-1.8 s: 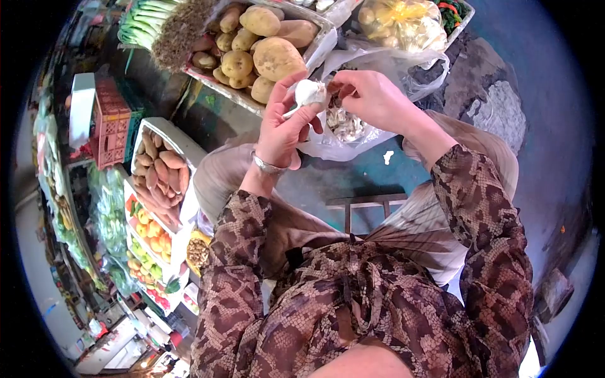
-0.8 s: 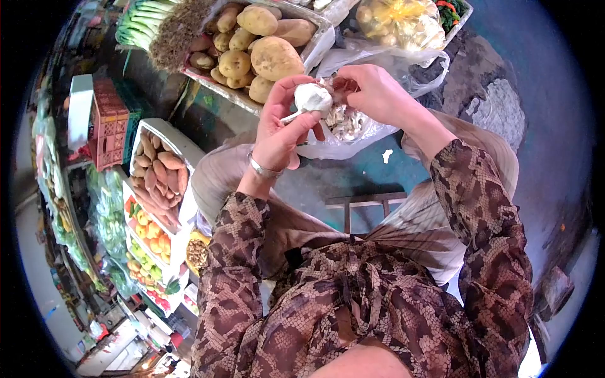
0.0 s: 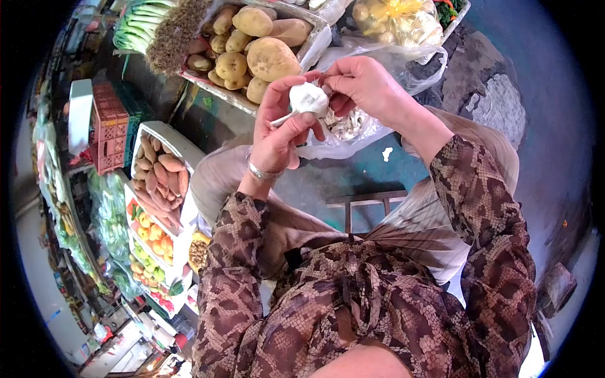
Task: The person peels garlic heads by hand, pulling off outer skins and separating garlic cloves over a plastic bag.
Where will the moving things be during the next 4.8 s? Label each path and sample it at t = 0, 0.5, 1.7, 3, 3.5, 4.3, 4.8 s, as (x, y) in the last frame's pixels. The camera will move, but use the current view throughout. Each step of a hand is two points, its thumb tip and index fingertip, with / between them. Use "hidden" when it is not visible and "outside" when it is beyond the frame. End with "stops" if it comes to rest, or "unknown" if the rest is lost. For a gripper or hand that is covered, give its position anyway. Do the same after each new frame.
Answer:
left hand: (312, 115)/(306, 80) (309, 113)/(308, 81) (302, 104)/(295, 76) (321, 119)/(307, 81) (319, 116)/(304, 88) (287, 98)/(287, 74) (317, 112)/(299, 77)
right hand: (324, 82)/(322, 91) (323, 89)/(318, 90) (331, 101)/(330, 94) (328, 101)/(331, 104) (327, 97)/(332, 100) (345, 93)/(341, 83) (316, 98)/(322, 107)

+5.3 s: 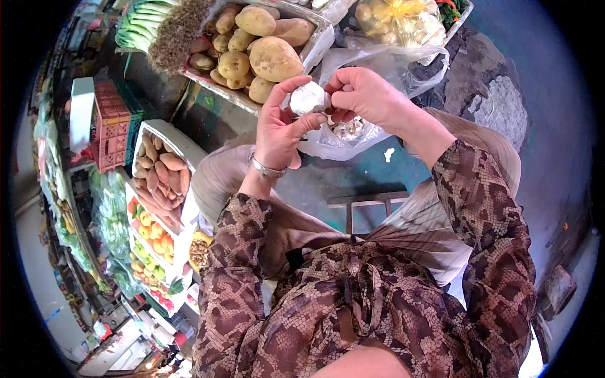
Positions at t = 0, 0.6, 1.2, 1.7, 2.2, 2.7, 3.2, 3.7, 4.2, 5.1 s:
left hand: (324, 116)/(308, 78) (323, 111)/(316, 89) (286, 91)/(304, 84) (293, 92)/(304, 82) (292, 90)/(315, 96) (287, 87)/(310, 94) (303, 89)/(307, 84) (283, 79)/(297, 79) (287, 100)/(297, 102) (266, 92)/(275, 93)
right hand: (328, 99)/(324, 100) (326, 95)/(331, 105) (337, 102)/(345, 95) (325, 108)/(317, 104) (315, 111)/(321, 118) (312, 115)/(320, 131) (315, 108)/(324, 122) (327, 94)/(328, 104) (348, 98)/(349, 98) (347, 118)/(342, 111)

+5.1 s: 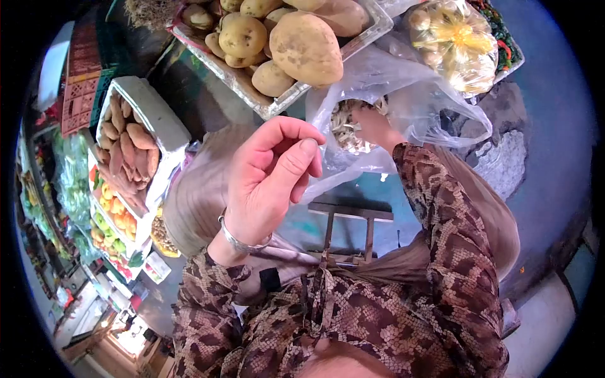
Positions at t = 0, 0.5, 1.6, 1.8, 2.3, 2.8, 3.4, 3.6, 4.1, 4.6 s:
garlic head with brownish skin and dark root: hidden hidden hidden hidden (371, 117) (369, 160) (391, 167) (390, 167) (387, 177) (388, 181)
left hand: (309, 139)/(318, 138) (312, 156)/(322, 157) (322, 152)/(331, 140) (326, 147)/(334, 136) (338, 158)/(342, 142) (380, 192)/(383, 129) (406, 194)/(396, 141) (408, 200)/(398, 145) (397, 205)/(404, 151) (407, 210)/(399, 161)
right hand: (358, 130)/(354, 119) (381, 123)/(386, 115) (375, 112)/(382, 104) (370, 111)/(378, 98) (363, 114)/(363, 110) (430, 164)/(417, 131) (420, 174)/(425, 168) (417, 167)/(423, 166) (418, 182)/(413, 167) (421, 175)/(413, 171)

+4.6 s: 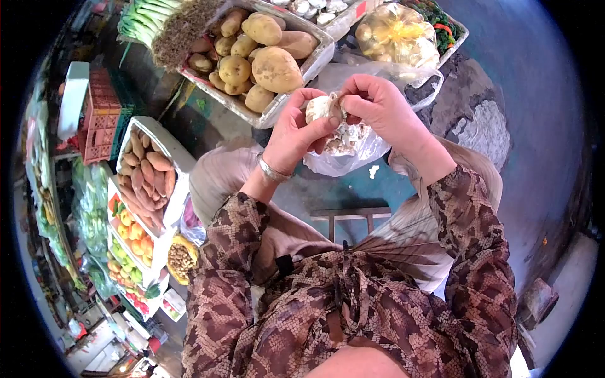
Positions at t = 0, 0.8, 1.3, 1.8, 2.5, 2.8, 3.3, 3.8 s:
garlic head with brownish skin and dark root: (323, 112) (321, 112) (323, 123) (320, 118) (325, 129) (327, 128) (317, 123) (320, 124)
left hand: (337, 120)/(330, 101) (331, 122)/(331, 101) (323, 131)/(330, 109) (323, 139)/(324, 91) (328, 146)/(323, 101) (326, 141)/(323, 101) (314, 124)/(317, 99) (315, 118)/(319, 109)
right hand: (343, 101)/(342, 105) (340, 105)/(337, 105) (338, 106)/(339, 114) (350, 92)/(354, 97) (333, 116)/(325, 111) (338, 111)/(335, 118) (334, 108)/(334, 113) (336, 120)/(329, 113)

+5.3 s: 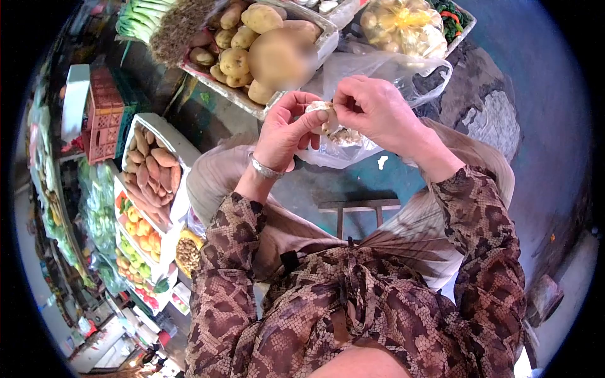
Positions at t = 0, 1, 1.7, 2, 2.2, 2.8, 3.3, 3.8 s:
left hand: (324, 112)/(320, 104) (327, 115)/(318, 88) (330, 125)/(323, 101) (330, 127)/(326, 99) (334, 128)/(325, 91) (329, 124)/(319, 83) (326, 125)/(324, 90) (327, 132)/(330, 100)
right hand: (342, 111)/(347, 105) (332, 103)/(326, 97) (336, 103)/(337, 104) (339, 97)/(341, 99) (345, 88)/(347, 88) (342, 95)/(337, 91) (338, 110)/(333, 105) (341, 122)/(346, 114)

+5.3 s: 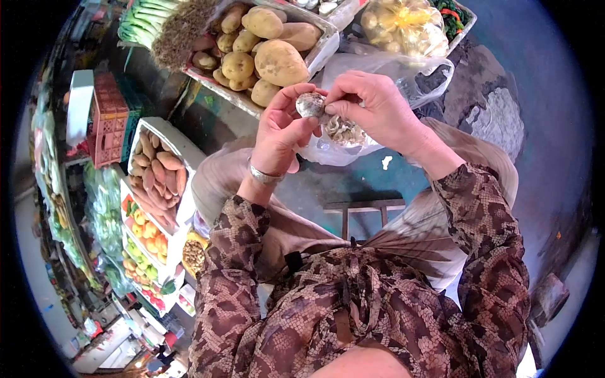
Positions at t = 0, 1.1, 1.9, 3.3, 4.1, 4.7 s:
garlic head with brownish skin and dark root: (311, 107) (326, 116) (322, 120) (319, 119) (316, 116) (322, 119)
left hand: (314, 124)/(310, 89) (324, 129)/(323, 93) (310, 126)/(320, 91) (302, 112)/(321, 97) (294, 102)/(313, 90) (305, 107)/(323, 98)
right hand: (333, 106)/(333, 101) (341, 108)/(344, 103) (340, 107)/(341, 103) (341, 112)/(346, 110) (338, 106)/(337, 104) (340, 112)/(346, 108)

